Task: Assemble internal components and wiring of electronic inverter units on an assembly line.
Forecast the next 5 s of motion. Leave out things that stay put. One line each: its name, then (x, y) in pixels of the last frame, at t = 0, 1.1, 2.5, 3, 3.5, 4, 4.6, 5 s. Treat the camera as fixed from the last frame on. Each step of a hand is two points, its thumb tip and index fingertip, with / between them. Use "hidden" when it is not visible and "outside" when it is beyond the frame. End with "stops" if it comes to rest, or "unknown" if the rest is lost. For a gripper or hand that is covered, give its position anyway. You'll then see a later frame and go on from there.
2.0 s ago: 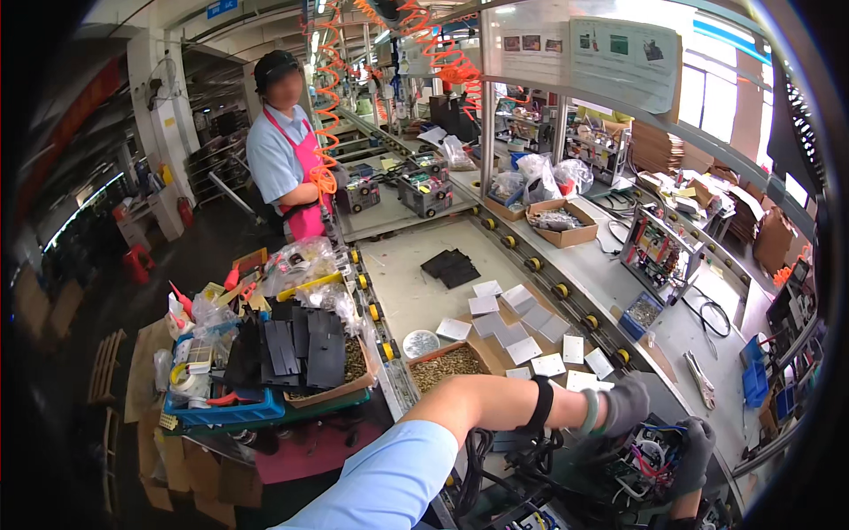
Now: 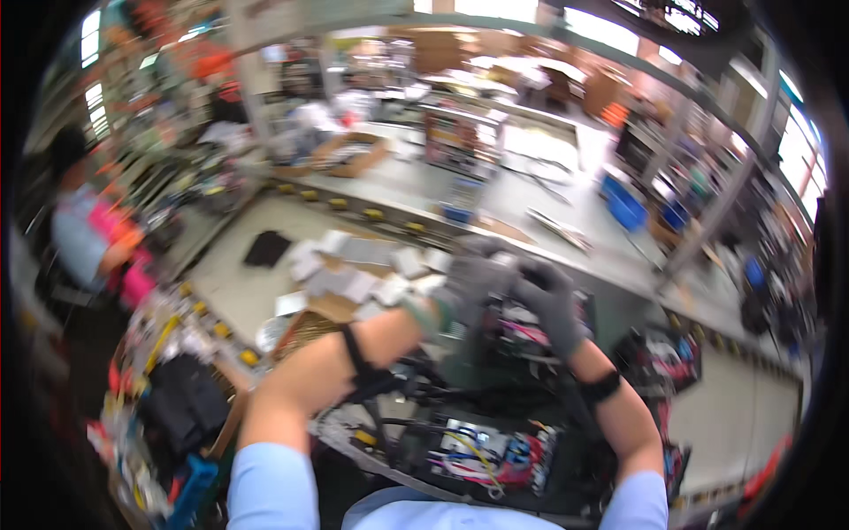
black power cord: (419, 367) (423, 355) (407, 313) (397, 314) (418, 314) (442, 318) (444, 311) (443, 309)
left hand: (515, 269)/(517, 261) (529, 262)/(527, 261) (486, 342)/(491, 334) (488, 340)/(485, 341) (502, 350)/(496, 346) (513, 335)/(501, 333) (541, 311)/(526, 303) (535, 305)/(525, 297)
right hand: (515, 283)/(514, 269) (531, 274)/(528, 267) (521, 323)/(524, 320) (522, 340)/(524, 332) (523, 337)/(526, 333) (533, 340)/(541, 329) (523, 316)/(532, 308) (535, 317)/(543, 310)

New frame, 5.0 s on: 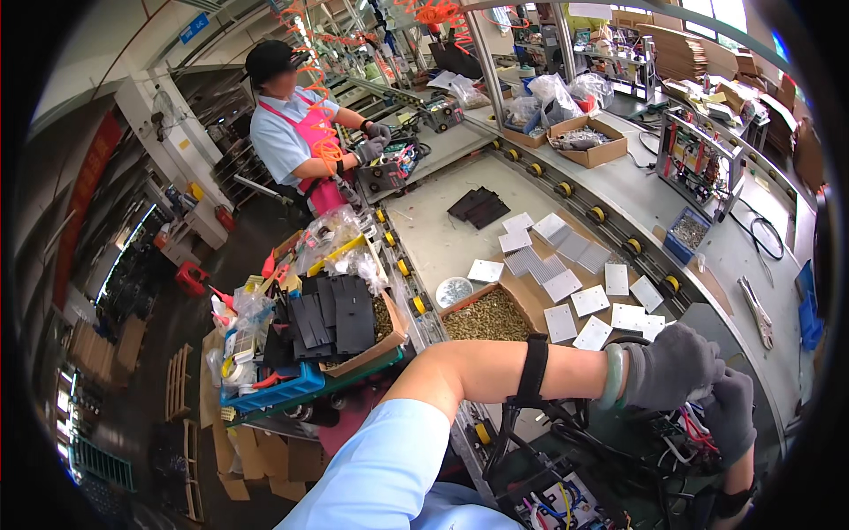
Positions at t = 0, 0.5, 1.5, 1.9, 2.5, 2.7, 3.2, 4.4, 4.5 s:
black power cord: (624, 341) (586, 392) (624, 335) (634, 339) (537, 417) (631, 340) (625, 338) (532, 413) (532, 413)
left hand: (706, 385)/(702, 371) (663, 393)/(648, 381) (656, 413)/(643, 386) (660, 406)/(659, 386) (669, 403)/(657, 375) (665, 409)/(652, 374) (657, 415)/(640, 381) (676, 400)/(671, 375) (671, 379)/(670, 358)
right hand: (697, 396)/(707, 392) (691, 407)/(696, 401) (690, 414)/(691, 410) (685, 403)/(686, 396) (691, 402)/(691, 395) (691, 404)/(688, 399) (689, 413)/(693, 410) (701, 411)/(699, 396) (711, 416)/(709, 399)

